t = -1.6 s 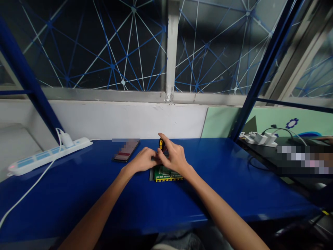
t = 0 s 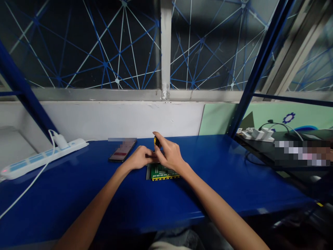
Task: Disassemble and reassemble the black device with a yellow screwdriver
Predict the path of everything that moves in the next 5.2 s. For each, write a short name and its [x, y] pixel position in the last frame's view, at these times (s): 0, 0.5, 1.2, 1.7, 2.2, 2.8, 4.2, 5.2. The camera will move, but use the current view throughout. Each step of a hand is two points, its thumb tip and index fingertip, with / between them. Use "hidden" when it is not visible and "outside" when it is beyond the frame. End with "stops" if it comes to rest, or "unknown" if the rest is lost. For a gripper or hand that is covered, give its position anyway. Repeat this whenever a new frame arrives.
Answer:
yellow and black screwdriver: [157, 142] [156, 143] [169, 134] [187, 144] [184, 148] [185, 149] hidden hidden
green circuit board on metal base: [163, 172] [163, 173] [166, 171] [166, 171] [166, 168] [166, 159] [160, 158] [160, 158]
black device cover: hidden hidden [167, 155] [167, 155] [167, 155] hidden [161, 148] [161, 148]
left hand: [156, 160]/[155, 165] [154, 160]/[149, 165] [159, 161]/[162, 159] [160, 162]/[163, 162] [161, 157]/[162, 160] [160, 149]/[164, 149] [149, 150]/[151, 147] [150, 150]/[151, 148]
right hand: [157, 148]/[154, 133] [155, 150]/[153, 132] [166, 137]/[171, 124] [185, 146]/[185, 138] [183, 151]/[185, 141] [173, 151]/[174, 150] [171, 153]/[170, 148] [174, 150]/[174, 148]

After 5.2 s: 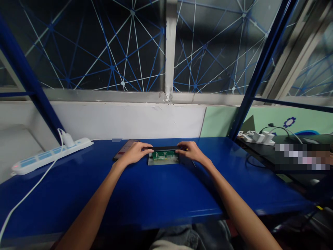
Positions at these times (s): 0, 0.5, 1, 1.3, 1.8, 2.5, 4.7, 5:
black device cover: [164, 149] [164, 149] [164, 148] [164, 148] [164, 150] [164, 153] [162, 149] [162, 155]
right hand: [176, 151]/[176, 149] [176, 151]/[176, 150] [175, 151]/[176, 150] [176, 152]/[176, 150] [176, 153]/[176, 152] [175, 156]/[176, 152] [172, 152]/[174, 154] [174, 158]/[175, 154]

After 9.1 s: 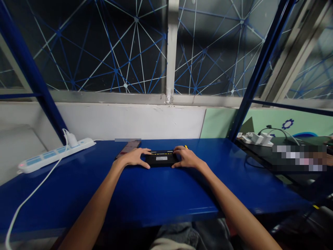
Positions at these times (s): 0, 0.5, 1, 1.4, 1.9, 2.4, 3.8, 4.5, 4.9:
black device cover: [162, 159] [162, 159] [162, 159] [162, 160] [162, 159] [162, 159] [166, 161] [154, 163] [154, 163]
left hand: [149, 168]/[154, 154] [147, 168]/[151, 155] [147, 166]/[152, 153] [148, 167]/[152, 154] [148, 166]/[150, 154] [148, 166]/[151, 154] [167, 169]/[169, 154] [186, 179]/[186, 163] [190, 175]/[188, 162]
right hand: [173, 168]/[172, 154] [173, 168]/[172, 155] [174, 168]/[174, 155] [174, 169]/[174, 155] [174, 168]/[174, 155] [174, 168]/[174, 155] [186, 151]/[188, 150] [189, 141]/[188, 141] [188, 142]/[187, 142]

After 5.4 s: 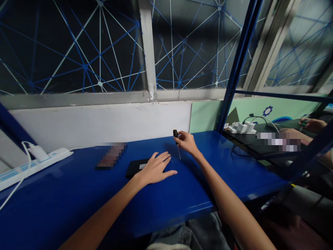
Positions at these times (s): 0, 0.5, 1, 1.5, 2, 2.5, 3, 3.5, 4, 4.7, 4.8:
left hand: [176, 172]/[174, 159] [175, 173]/[173, 164] [175, 171]/[173, 161] [174, 172]/[174, 161] [174, 171]/[172, 161] [173, 169]/[172, 163] [173, 169]/[171, 161] [168, 163]/[169, 163] [168, 157]/[168, 160] [164, 153]/[164, 155] [164, 153]/[164, 155]
right hand: [175, 138]/[175, 137] [173, 136]/[175, 135] [171, 138]/[172, 136] [172, 137]/[173, 135] [172, 137]/[173, 136] [171, 138]/[172, 136] [169, 139]/[170, 138] [169, 136]/[171, 136] [173, 132]/[175, 132] [174, 131]/[177, 131] [174, 131]/[177, 131]

